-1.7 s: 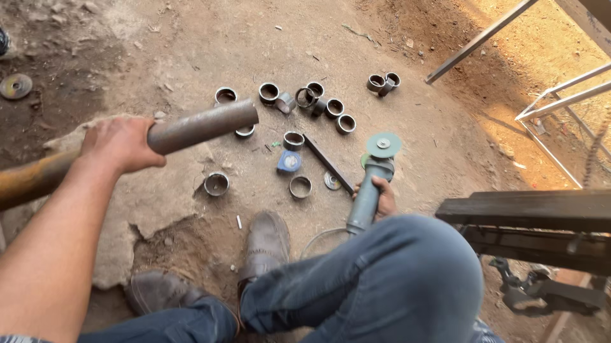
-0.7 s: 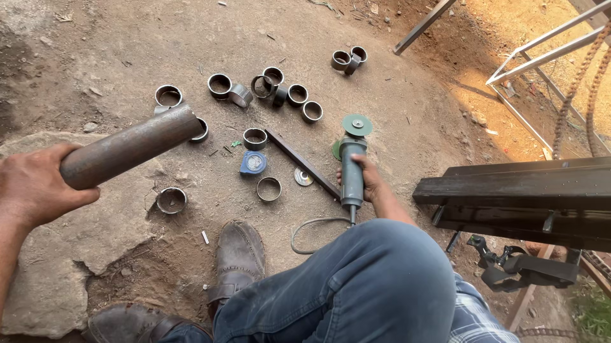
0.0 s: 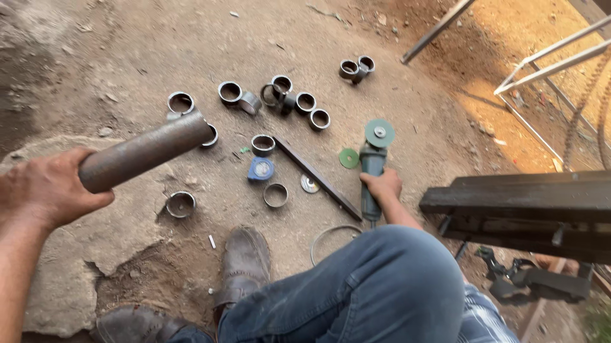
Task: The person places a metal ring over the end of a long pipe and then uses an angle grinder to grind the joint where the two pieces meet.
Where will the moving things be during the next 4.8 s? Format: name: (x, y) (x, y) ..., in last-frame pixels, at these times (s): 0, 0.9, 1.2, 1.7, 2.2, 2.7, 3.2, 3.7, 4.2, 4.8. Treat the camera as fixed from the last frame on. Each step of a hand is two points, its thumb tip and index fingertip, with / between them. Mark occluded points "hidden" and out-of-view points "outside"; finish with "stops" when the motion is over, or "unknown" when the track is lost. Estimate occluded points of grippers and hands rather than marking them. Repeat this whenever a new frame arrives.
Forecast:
long rusty steel pipe: (110, 168) (53, 186) (46, 183) (39, 193) (36, 192) (32, 196) (21, 204) (30, 205) (31, 205) (35, 201)
angle grinder with green disc: (373, 171) (351, 203) stops
left hand: (111, 194)/(96, 156) (103, 178)/(81, 148) (104, 186)/(87, 151) (98, 202)/(101, 161) (92, 203)/(104, 165) (102, 205)/(105, 161) (109, 203)/(109, 163) (111, 206)/(110, 164) stops
right hand: (362, 175)/(380, 173) (355, 132)/(357, 122) (229, 228)/(199, 204) outside/(182, 330) outside/(185, 330) (226, 340)/(177, 318) (233, 318)/(183, 295) (232, 315)/(186, 287) (237, 309)/(192, 284) (236, 310)/(193, 284)

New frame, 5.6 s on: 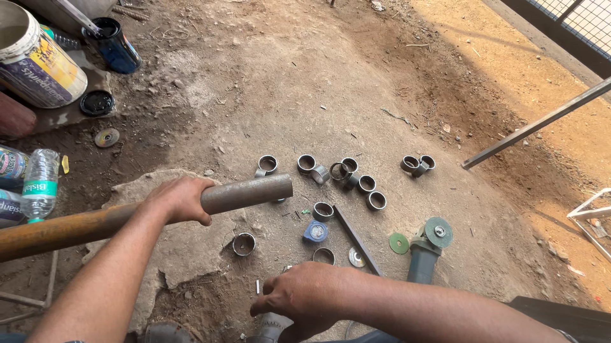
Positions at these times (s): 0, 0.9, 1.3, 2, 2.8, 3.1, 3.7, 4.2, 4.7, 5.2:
left hand: (207, 226)/(214, 195) (207, 227)/(214, 189) (208, 221)/(224, 171) (211, 222)/(221, 186) stops
right hand: outside/(252, 314) (288, 323)/(256, 284) (301, 202)/(296, 153) (304, 203)/(307, 162) (306, 202)/(307, 162) (306, 202)/(309, 162) (306, 203)/(308, 162) (307, 203)/(309, 162) (307, 203)/(309, 163) (319, 189)/(327, 189)

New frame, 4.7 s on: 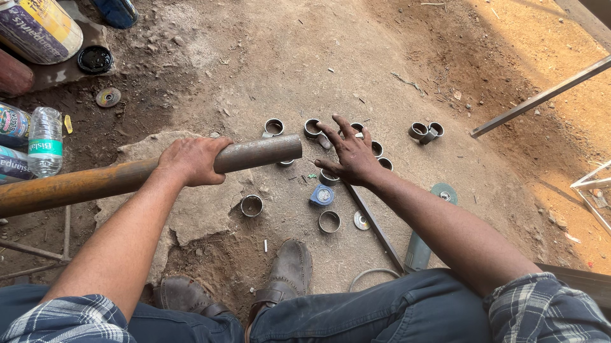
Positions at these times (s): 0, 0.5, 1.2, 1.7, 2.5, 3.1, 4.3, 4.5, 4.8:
long rusty steel pipe: (151, 172) (154, 172) (165, 168) (183, 163) (189, 162) (190, 161) (182, 164) stops
short steel ring: (329, 222) (329, 222) (329, 222) (329, 222) (329, 222) (330, 217) (301, 142) stops
left hand: (220, 181)/(228, 145) (220, 181)/(228, 146) (221, 179)/(229, 148) (223, 176)/(227, 144) (222, 177)/(222, 148) (223, 178)/(221, 148) (223, 180)/(221, 147) (223, 179)/(220, 151) (221, 181)/(216, 154)
right hand: (316, 165)/(319, 125) (328, 152)/(337, 153) (318, 147)/(327, 139) (343, 168)/(341, 159) (347, 165)/(346, 157) (337, 226)/(315, 218) (307, 148)/(297, 132) (304, 148)/(296, 134) (300, 148)/(292, 138)

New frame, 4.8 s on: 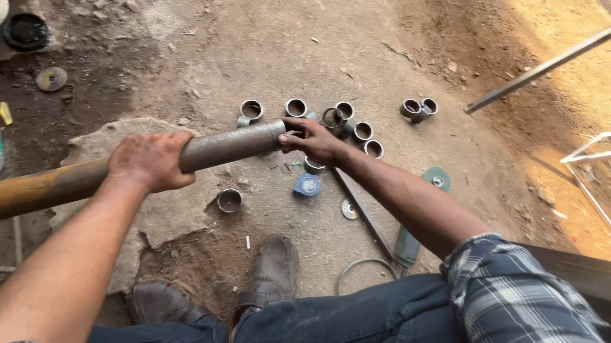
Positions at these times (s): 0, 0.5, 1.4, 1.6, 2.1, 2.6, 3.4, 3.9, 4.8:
long rusty steel pipe: (139, 165) (143, 165) (139, 164) (139, 164) (139, 163) (139, 162) (142, 159) (130, 159) (136, 152)
left hand: (190, 179)/(183, 148) (192, 176)/(180, 145) (196, 170)/(187, 143) (195, 169)/(187, 140) (195, 170)/(188, 141) (196, 167)/(190, 138) (204, 159)/(208, 125) (189, 175)/(197, 144) (201, 171)/(207, 136)
right hand: (278, 139)/(270, 126) (294, 90)/(284, 88) (275, 154)/(261, 116) (272, 155)/(259, 119) (274, 155)/(263, 120) (277, 154)/(264, 120) (333, 187)/(312, 164) (331, 181)/(313, 158) (327, 177)/(311, 155)

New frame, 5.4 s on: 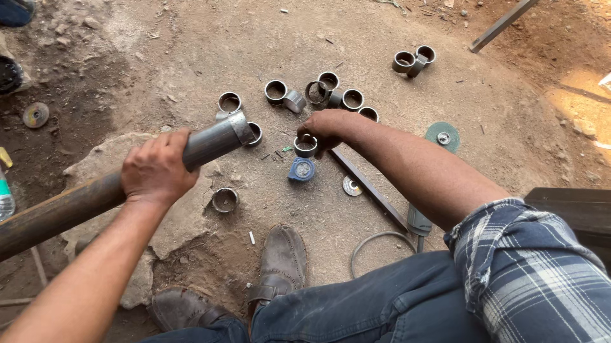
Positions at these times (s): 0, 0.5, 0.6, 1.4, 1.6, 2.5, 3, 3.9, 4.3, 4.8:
long rusty steel pipe: (124, 181) (126, 177) (127, 178) (126, 178) (125, 182) (130, 178) (133, 172) (138, 173) (116, 192) (111, 200)
left hand: (197, 151)/(184, 129) (192, 182)/(198, 146) (193, 183)/(192, 146) (194, 183)/(198, 151) (191, 166)/(180, 129) (199, 176)/(190, 134) (194, 177)/(200, 142) (189, 185)/(182, 134) (171, 205)/(148, 149) (179, 199)/(155, 158)
right hand: (320, 160)/(299, 140) (319, 163)/(299, 143) (320, 163)/(300, 143) (323, 167)/(302, 147) (326, 163)/(327, 146) (334, 164)/(339, 149) (335, 163)/(337, 149) (335, 161)/(336, 145) (300, 186)/(298, 180) (239, 252)/(255, 240)

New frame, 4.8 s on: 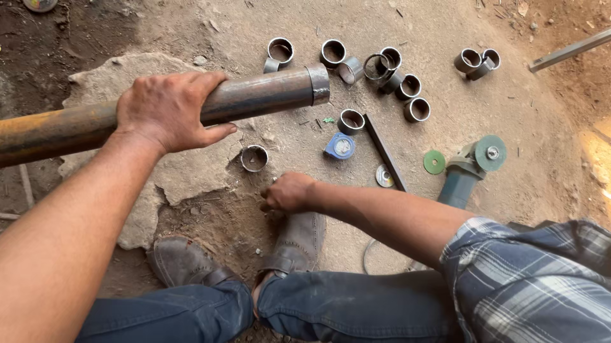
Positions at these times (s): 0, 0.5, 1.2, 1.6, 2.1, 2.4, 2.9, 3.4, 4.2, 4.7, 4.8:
long rusty steel pipe: (158, 111) (154, 118) (140, 126) (134, 128) (135, 130) stops
short steel ring: (319, 84) (315, 90) (310, 100) stops
white chalk stick: hidden hidden (316, 89) (326, 74) (307, 79) (304, 82) stops
left hand: (229, 135)/(216, 82) (228, 138)/(215, 85) (230, 144)/(217, 93) (230, 144)/(218, 96) (229, 144)/(218, 96) (228, 141)/(219, 97) (229, 142)/(219, 97) (228, 142)/(219, 97) (231, 142)/(226, 90) (206, 109)/(219, 94) (203, 116)/(221, 100)
right hand: (260, 208)/(273, 201) (261, 212)/(266, 202) (313, 96)/(308, 91) (331, 77)/(320, 70) (307, 76)/(304, 75) (305, 79)/(300, 78) (304, 78)/(301, 78) (303, 78)/(302, 75) (303, 84)/(302, 75) (303, 84)/(304, 78) (302, 83)/(303, 80)

